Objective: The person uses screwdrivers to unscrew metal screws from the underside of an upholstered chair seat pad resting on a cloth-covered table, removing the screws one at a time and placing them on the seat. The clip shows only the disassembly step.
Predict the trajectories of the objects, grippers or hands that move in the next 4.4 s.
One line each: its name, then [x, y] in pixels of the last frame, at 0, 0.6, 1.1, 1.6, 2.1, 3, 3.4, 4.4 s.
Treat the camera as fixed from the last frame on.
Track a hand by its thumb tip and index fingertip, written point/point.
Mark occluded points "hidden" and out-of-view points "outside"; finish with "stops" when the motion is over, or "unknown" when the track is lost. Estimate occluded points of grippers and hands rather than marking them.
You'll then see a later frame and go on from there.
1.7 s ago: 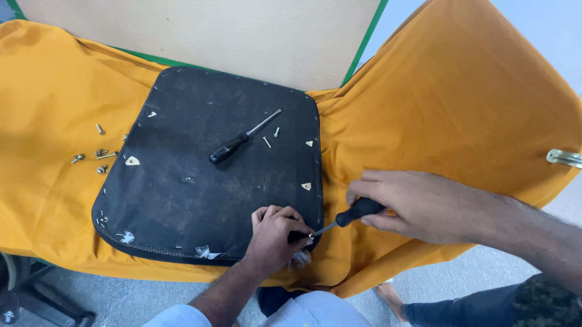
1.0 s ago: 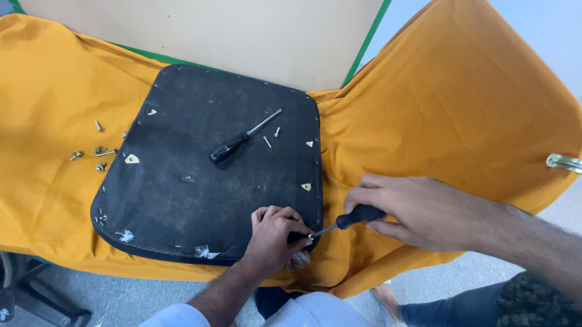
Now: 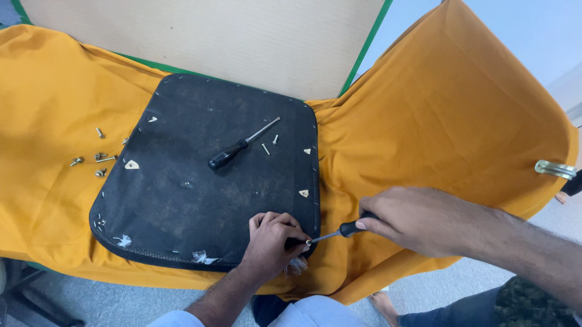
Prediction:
right hand: [364, 229]/[378, 226] [350, 237]/[346, 211] [365, 218]/[376, 217] [352, 235]/[337, 225] [350, 232]/[337, 215] [354, 231]/[352, 217] [351, 230]/[344, 224] [363, 217]/[378, 222]

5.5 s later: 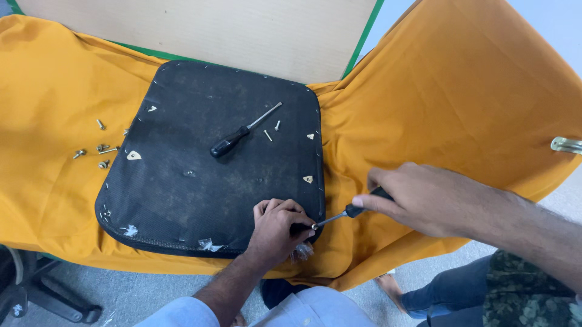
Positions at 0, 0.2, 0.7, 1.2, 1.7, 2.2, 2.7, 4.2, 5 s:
black-handled screwdriver: [353, 210] [346, 207] [349, 208] [353, 214] [341, 211] [347, 205] [332, 228] [261, 179] [261, 179]
small silver screw: [314, 226] [313, 228] [314, 228] [314, 228] [311, 229] [303, 219] [246, 160] [258, 168] [258, 168]
left hand: [310, 234]/[313, 229] [310, 236]/[312, 231] [311, 236]/[313, 231] [312, 236]/[314, 229] [314, 238]/[315, 229] [311, 226]/[313, 220] [243, 166]/[239, 151] [249, 200]/[243, 185] [272, 149]/[259, 101]
right hand: [377, 204]/[388, 200] [359, 217]/[346, 207] [360, 224]/[353, 198] [369, 208]/[386, 210] [357, 223]/[348, 210] [366, 210]/[356, 200] [357, 232]/[344, 233] [280, 246]/[282, 206] [277, 162]/[291, 106]

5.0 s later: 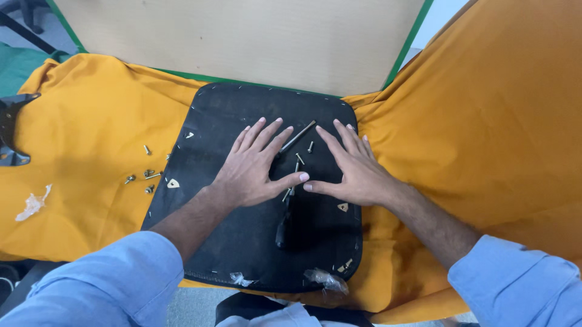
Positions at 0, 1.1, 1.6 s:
left hand: [302, 179]/[286, 127] [270, 165]/[266, 113] [264, 154]/[265, 128]
right hand: [309, 191]/[321, 127] [290, 181]/[301, 121] [287, 168]/[288, 135]

